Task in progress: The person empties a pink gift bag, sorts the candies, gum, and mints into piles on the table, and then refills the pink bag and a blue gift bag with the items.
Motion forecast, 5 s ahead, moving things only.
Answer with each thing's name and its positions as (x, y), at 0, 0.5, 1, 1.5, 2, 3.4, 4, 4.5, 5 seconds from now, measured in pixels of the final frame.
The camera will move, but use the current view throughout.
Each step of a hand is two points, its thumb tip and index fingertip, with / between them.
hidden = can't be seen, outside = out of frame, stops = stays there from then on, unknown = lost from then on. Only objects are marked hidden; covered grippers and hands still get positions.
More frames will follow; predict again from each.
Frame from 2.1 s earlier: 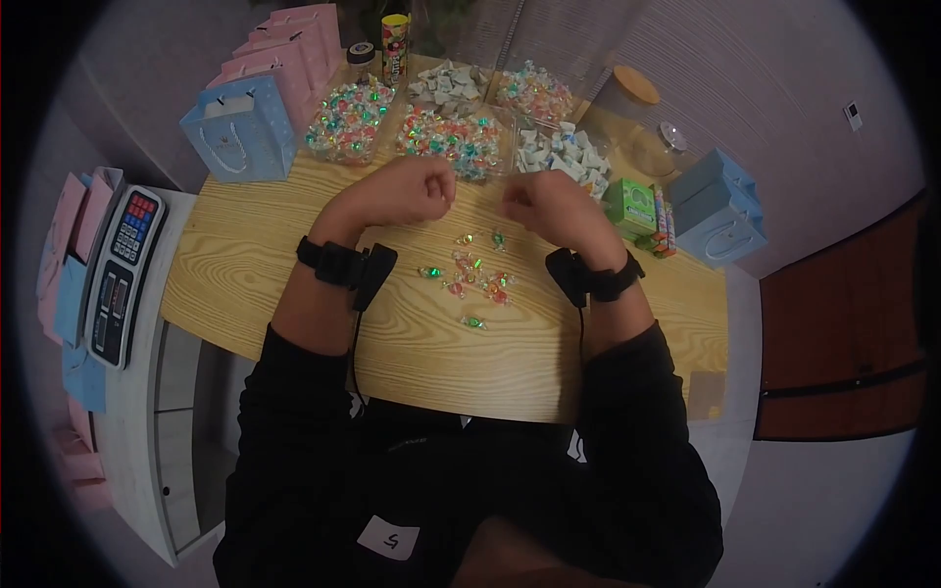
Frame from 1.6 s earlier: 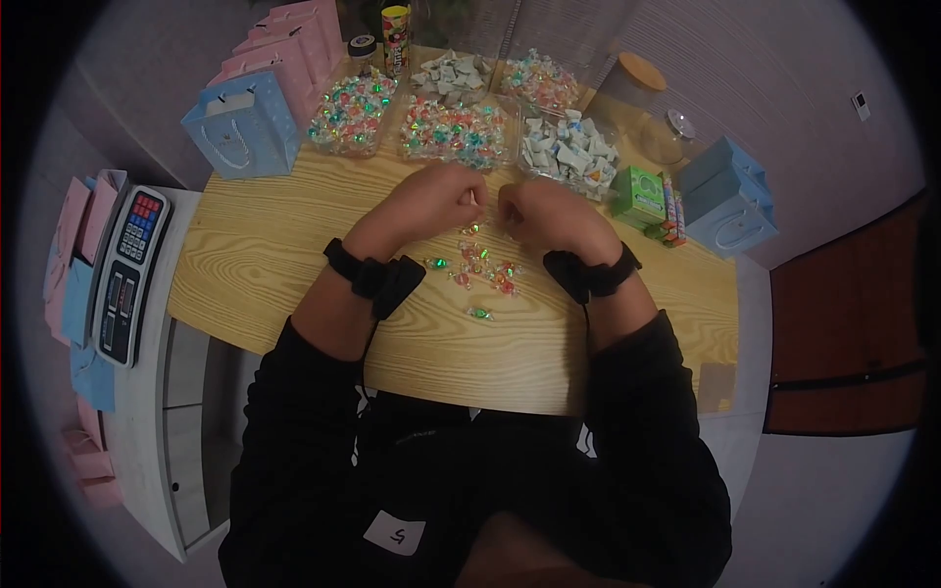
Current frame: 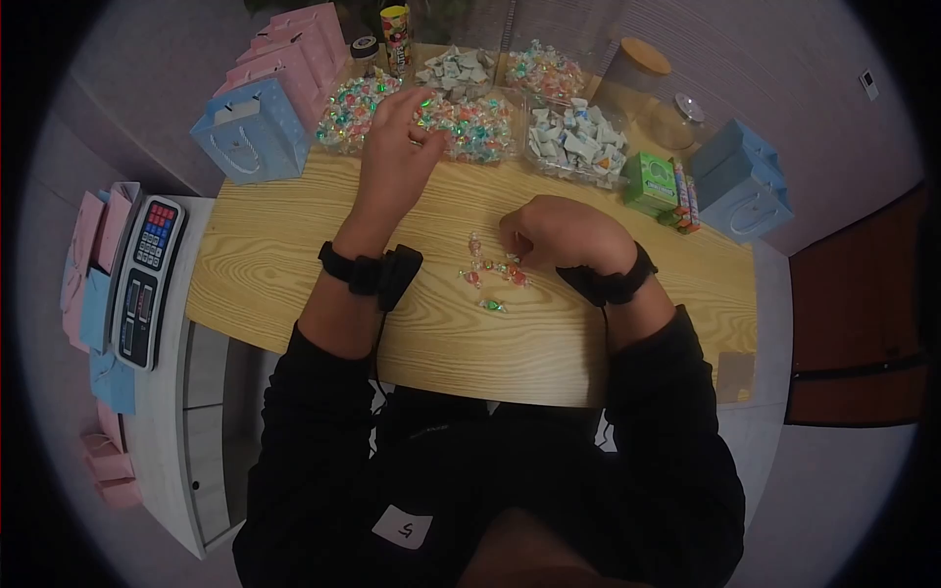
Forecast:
blue gift bag: (748, 200) (748, 200) (748, 200) (748, 200) (748, 200) (748, 200) (748, 200) (746, 202) (775, 236)
green wrapped candy: (493, 306) (493, 306) (493, 306) (493, 306) (493, 306) (497, 332) hidden hidden hidden
orange wrapped candy: hidden (476, 296) (476, 296) (476, 296) (476, 296) (449, 144) hidden hidden hidden
left hand: (444, 134)/(439, 110) (467, 255)/(473, 244) (448, 129)/(445, 112) (460, 280)/(456, 256) (455, 148)/(451, 141) (459, 148)/(454, 137) (468, 216)/(448, 208) stops
right hand: (525, 261)/(522, 247) (521, 163)/(524, 141) (501, 267)/(501, 256) (516, 166)/(521, 148) (514, 292)/(517, 278) (508, 329)/(503, 315) (524, 186)/(527, 161) (763, 192)/(767, 175) (806, 234)/(808, 232)

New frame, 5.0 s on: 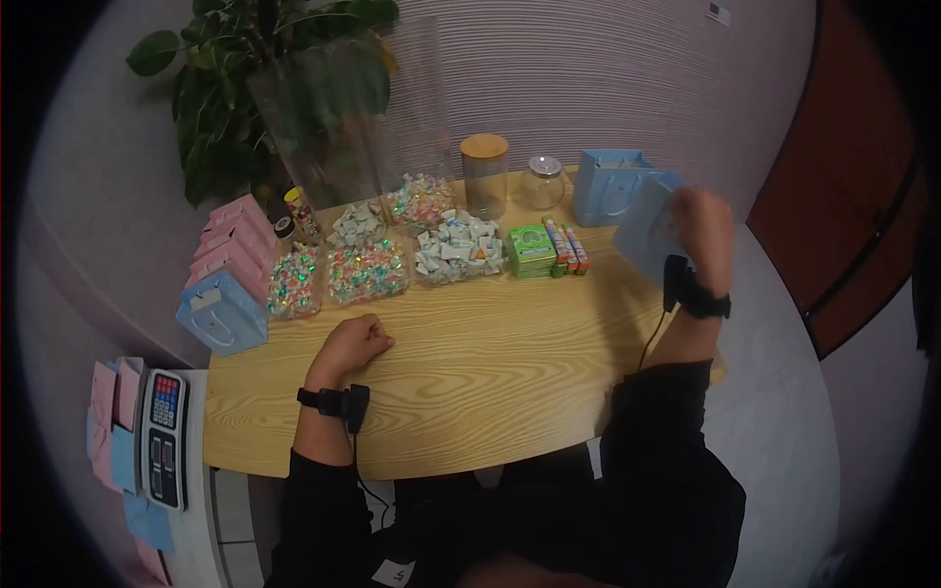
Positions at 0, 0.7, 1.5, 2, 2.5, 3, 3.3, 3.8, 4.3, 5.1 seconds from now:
blue gift bag: (651, 228) (423, 294) (403, 335) (382, 327) (319, 337) (294, 408) (271, 346) (235, 397) (247, 414) (229, 344)
left hand: (392, 343)/(378, 340) (408, 331)/(384, 285) (372, 303)/(352, 292) (379, 295)/(340, 271) (296, 307)/(274, 280) (227, 371)/(255, 340) (234, 396)/(237, 352) (244, 441)/(216, 413) (224, 437)/(191, 414) (213, 364)/(196, 338)
right hand: (674, 207)/(676, 202) (458, 262)/(453, 264) (468, 302)/(469, 312) (469, 303)/(467, 313) (470, 307)/(467, 313) (468, 310)/(465, 313) stops

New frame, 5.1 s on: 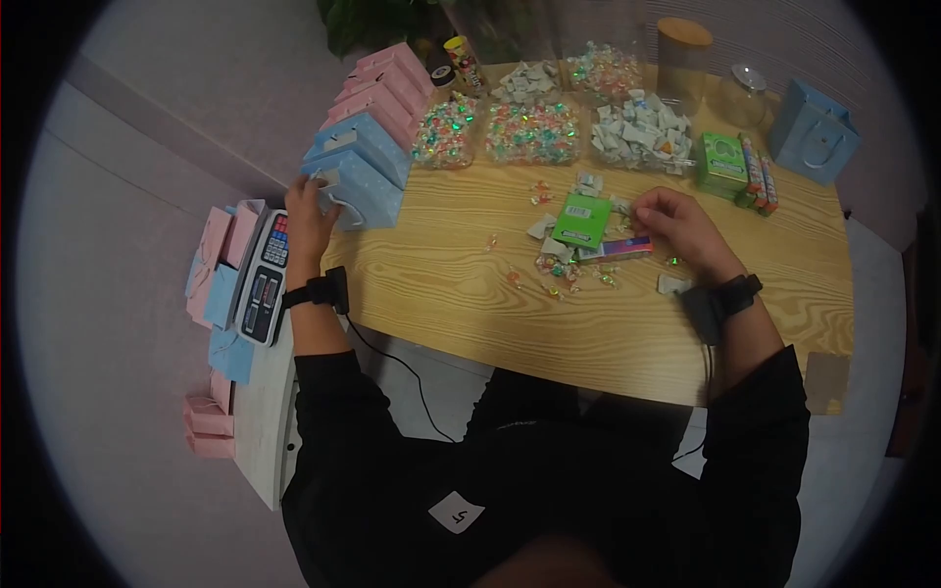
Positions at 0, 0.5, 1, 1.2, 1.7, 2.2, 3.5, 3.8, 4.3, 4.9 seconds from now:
green gum box: (582, 220) (576, 225) (610, 178) (607, 171) (738, 140) (724, 155) stops
colorful candy stick pack: (616, 248) (616, 248) (616, 248) (616, 248) (616, 248) (616, 248) (597, 197) (649, 155) (762, 167) (758, 167)
left hand: (335, 207)/(319, 180) (565, 163)/(566, 153) (592, 188)/(595, 190) (596, 184)/(596, 191) (569, 165)/(575, 152) (565, 169)/(568, 156) (589, 180)/(596, 177) (581, 168)/(592, 163) (567, 166)/(575, 165) (563, 167)/(567, 166)
right hand: (639, 212)/(635, 212) (590, 255)/(583, 217) (619, 173)/(616, 149) (613, 199)/(602, 136) (743, 174)/(727, 107) (728, 191)/(715, 128) (619, 220)/(622, 200) (676, 177)/(676, 150) (771, 166)/(776, 161) (768, 147)/(770, 145)

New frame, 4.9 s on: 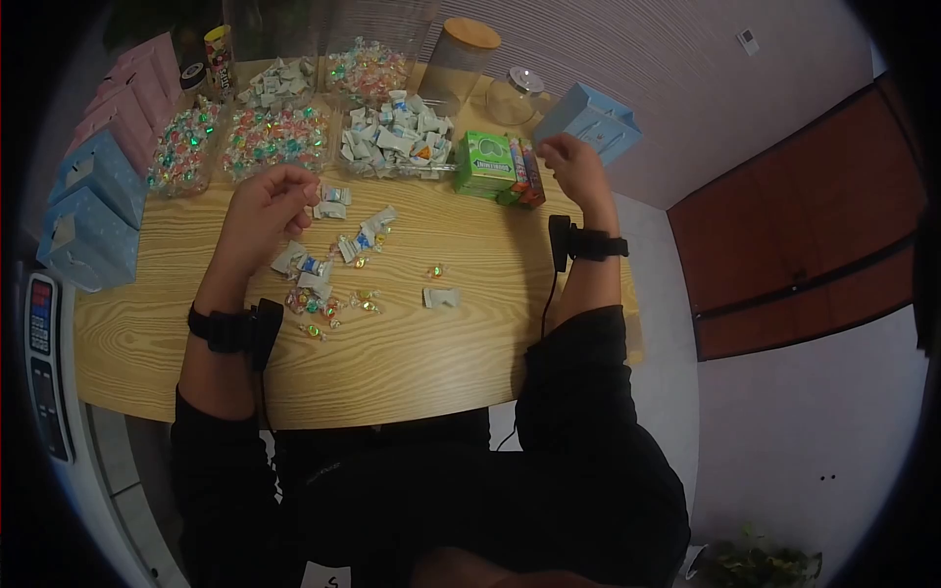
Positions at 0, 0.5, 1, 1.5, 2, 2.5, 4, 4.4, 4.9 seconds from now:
white mint packet: hidden hidden hidden hidden hidden hidden (288, 243) (287, 244) (319, 201)
left hand: (311, 186)/(315, 184) (317, 194)/(319, 191) (298, 195)/(300, 192) (321, 242)/(336, 222) (294, 215)/(296, 202) (280, 206)/(279, 198) (291, 258)/(288, 237) (291, 255)/(288, 235) (314, 212)/(317, 194)
right hand: (540, 147)/(542, 144) (519, 127)/(517, 121) (529, 155)/(535, 124) (388, 236)/(372, 221) (369, 196)/(358, 179) (393, 190)/(380, 179) (377, 205)/(379, 186) (365, 233)/(344, 209) (359, 258)/(347, 232)

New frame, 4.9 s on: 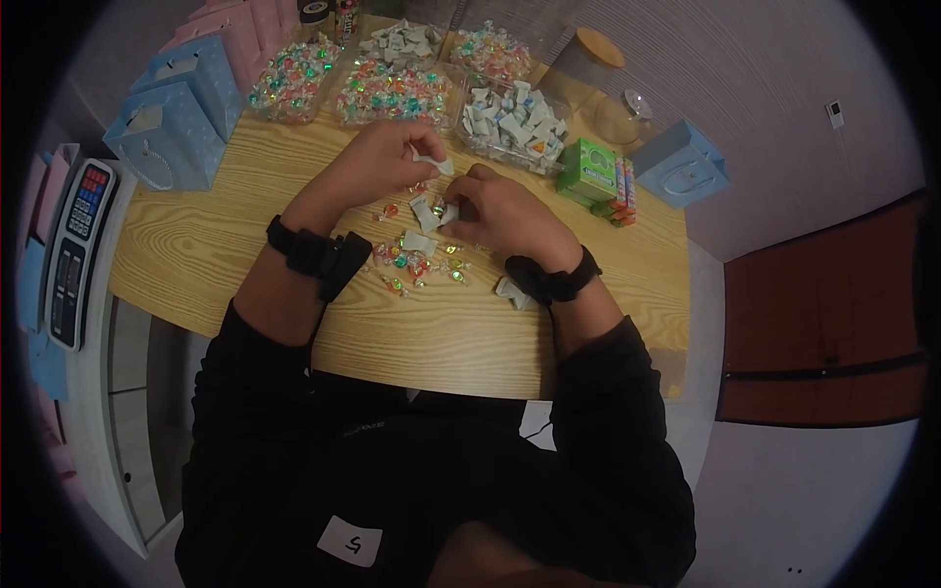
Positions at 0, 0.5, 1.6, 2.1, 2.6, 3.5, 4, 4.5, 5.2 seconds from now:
white mint packet: (448, 213) (527, 140) hidden hidden hidden hidden hidden hidden hidden
white mint packet: (425, 213) (425, 213) (535, 145) hidden hidden hidden hidden hidden hidden
white mint packet: (419, 244) (419, 244) (419, 244) (449, 194) hidden hidden hidden hidden hidden
left hand: (430, 172)/(435, 156) (453, 120)/(456, 112) (424, 219)/(420, 197) (443, 213)/(442, 191) (352, 207)/(330, 190) (410, 201)/(416, 181) (398, 198)/(403, 185) (376, 97)/(378, 73) (392, 196)/(389, 186)
right hand: (460, 228)/(454, 200) (518, 157)/(523, 139) (542, 140)/(545, 133) (455, 210)/(468, 197) (537, 264)/(550, 239) (540, 245)/(539, 206) (444, 239)/(433, 192) (442, 200)/(443, 176) (430, 206)/(428, 195)

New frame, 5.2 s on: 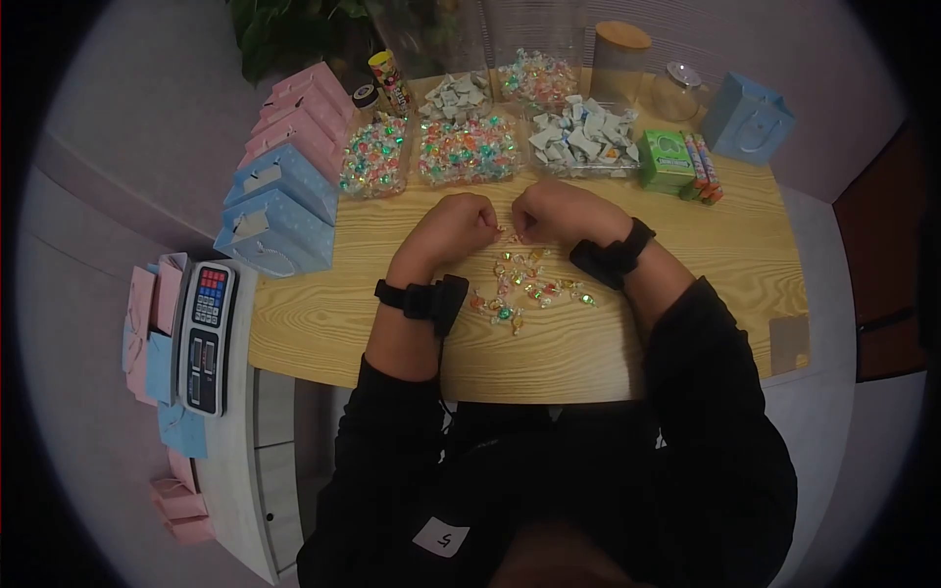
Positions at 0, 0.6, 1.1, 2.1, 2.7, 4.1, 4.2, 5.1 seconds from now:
left hand: (494, 237)/(489, 229) (488, 211)/(483, 203) (496, 247)/(493, 239) (472, 277)/(472, 253) (467, 191)/(465, 190) (455, 173)/(451, 167) (474, 208)/(470, 202) (486, 277)/(479, 261)
right hand: (529, 237)/(525, 228) (522, 184)/(522, 172) (543, 245)/(536, 229) (516, 278)/(508, 265) (520, 197)/(519, 186) (540, 271)/(536, 251) (523, 229)/(520, 207) (530, 192)/(538, 170)

